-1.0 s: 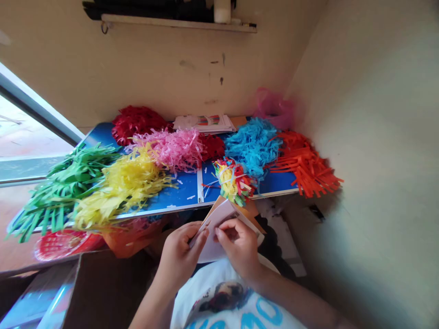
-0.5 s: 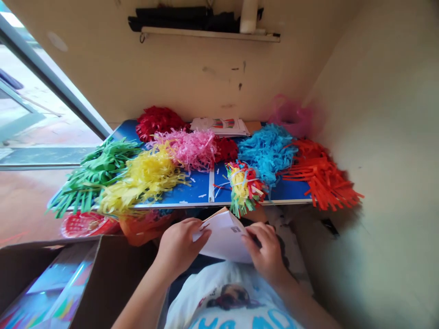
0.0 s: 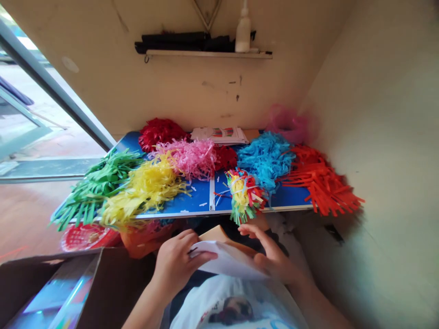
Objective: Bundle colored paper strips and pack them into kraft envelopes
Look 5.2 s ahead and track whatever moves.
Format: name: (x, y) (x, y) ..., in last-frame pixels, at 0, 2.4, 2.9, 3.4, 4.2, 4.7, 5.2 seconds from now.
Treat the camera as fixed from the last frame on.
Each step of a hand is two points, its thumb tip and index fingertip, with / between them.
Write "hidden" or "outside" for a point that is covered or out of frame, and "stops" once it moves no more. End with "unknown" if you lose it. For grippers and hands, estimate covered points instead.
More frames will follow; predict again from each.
white envelope with tassel print: (228, 260) (208, 203) (209, 195) (209, 192) (210, 189) (209, 189) (221, 193)
brown kraft envelope: (223, 239) (308, 179) stops
bundle of multicolored paper strips: (244, 194) (244, 194) (244, 194) (238, 186) (278, 153) (288, 142) (284, 146)
right hand: (251, 256)/(240, 230) (260, 220)/(252, 221) (224, 226)/(216, 217) (232, 191)/(229, 180) (277, 151)/(269, 140) (300, 133)/(282, 138) (291, 144)/(280, 141)

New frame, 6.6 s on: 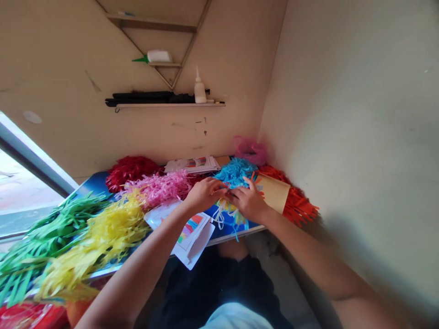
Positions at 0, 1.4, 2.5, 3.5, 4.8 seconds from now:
white envelope with tassel print: (187, 233) (192, 217) (197, 224) stops
bundle of multicolored paper strips: (233, 203) (224, 232) (221, 226) (219, 247) (220, 231)
left hand: (219, 193)/(220, 192) (203, 222)/(200, 214) (205, 237)/(204, 226) (200, 242)/(198, 230) (200, 240)/(199, 227)
right hand: (234, 201)/(221, 197) (228, 237)/(219, 238) (205, 245)/(201, 237) (231, 228)/(222, 218) (205, 253)/(200, 247)

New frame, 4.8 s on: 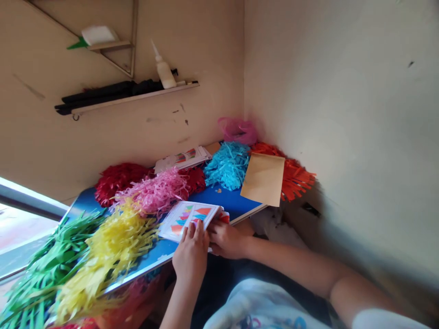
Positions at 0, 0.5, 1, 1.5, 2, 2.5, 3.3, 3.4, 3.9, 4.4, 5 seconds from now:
white envelope with tassel print: (190, 221) (207, 236) (202, 259) (208, 240) (218, 258) (217, 255) (215, 254) (215, 254) (212, 257) (212, 259) (210, 272)
bundle of multicolored paper strips: (222, 219) (216, 222) (209, 225) (199, 230) hidden hidden (214, 232) (214, 232) hidden hidden hidden
left hand: (203, 232)/(199, 220) (207, 246)/(201, 230) (171, 267)/(175, 255) (195, 279)/(184, 261) (194, 249)/(199, 243) (194, 250)/(189, 241) (189, 241)/(193, 235) (190, 243)/(193, 236) (193, 251)/(193, 246) (193, 255)/(194, 246) (194, 264)/(195, 253)

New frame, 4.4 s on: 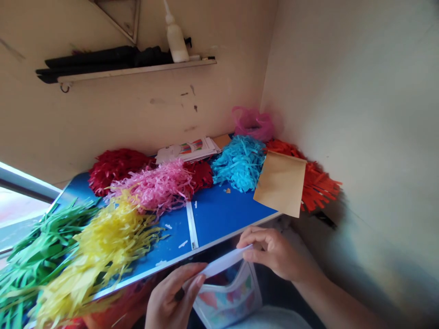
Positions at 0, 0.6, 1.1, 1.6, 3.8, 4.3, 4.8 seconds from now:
white envelope with tassel print: (226, 288) (227, 302) (235, 295) (234, 290) (226, 263) (226, 272) (227, 259)
brown kraft envelope: (281, 183) (281, 183) (281, 183) (281, 183) (281, 183) (281, 183) (295, 189)
left hand: (201, 277)/(202, 264) (203, 293)/(204, 275) (230, 257)/(217, 261) (232, 261)/(235, 242) (204, 235)/(206, 228) (204, 235)/(206, 228) (208, 246)/(206, 230)
right hand: (240, 254)/(235, 250) (221, 268)/(222, 271) (232, 252)/(231, 257) (240, 268)/(237, 241) unknown

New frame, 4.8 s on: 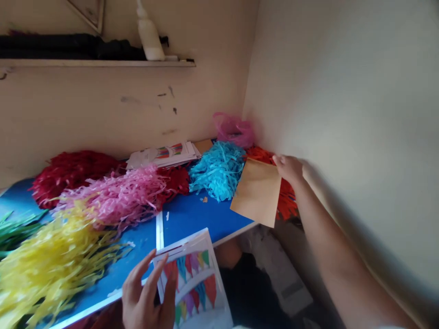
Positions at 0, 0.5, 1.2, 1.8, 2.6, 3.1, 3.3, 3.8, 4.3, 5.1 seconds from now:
white envelope with tassel print: (195, 285) (198, 288) (189, 275) (189, 275) (189, 275) (189, 275) (189, 275) (189, 275) (191, 304) (207, 311)
brown kraft envelope: (271, 202) (289, 216) (224, 325) outside outside outside outside outside (104, 268) (96, 259)
left hand: (172, 273)/(168, 255) (186, 295)/(189, 271) (188, 311)/(193, 305) (210, 304)/(212, 316) (206, 304)/(212, 320) (212, 314)/(220, 328) (212, 310)/(220, 325) (211, 305)/(216, 326) outside outside/(184, 320)

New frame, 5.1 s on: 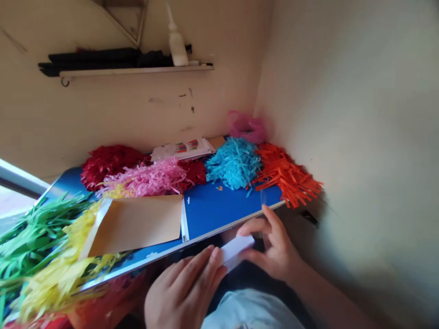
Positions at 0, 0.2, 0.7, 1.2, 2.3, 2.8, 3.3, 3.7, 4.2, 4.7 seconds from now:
white envelope with tassel print: (232, 254) (240, 252) (242, 241) (242, 238) (238, 242) (156, 322) outside outside outside hidden
brown kraft envelope: (136, 224) (136, 224) (136, 224) (136, 224) (136, 224) (136, 224) (136, 224) (142, 230) outside (207, 270)
left hand: (215, 268)/(218, 252) (226, 270)/(232, 256) (229, 262)/(240, 244) (234, 259)/(245, 248) (236, 256)/(240, 237) outside/(118, 310) unknown
right hand: (243, 257)/(262, 208) (250, 246)/(262, 200) (248, 263)/(251, 258) (249, 248)/(251, 247) (242, 238)/(249, 234) (216, 271)/(214, 237) (185, 297)/(183, 296) (195, 294)/(193, 294) (202, 253)/(197, 222) unknown

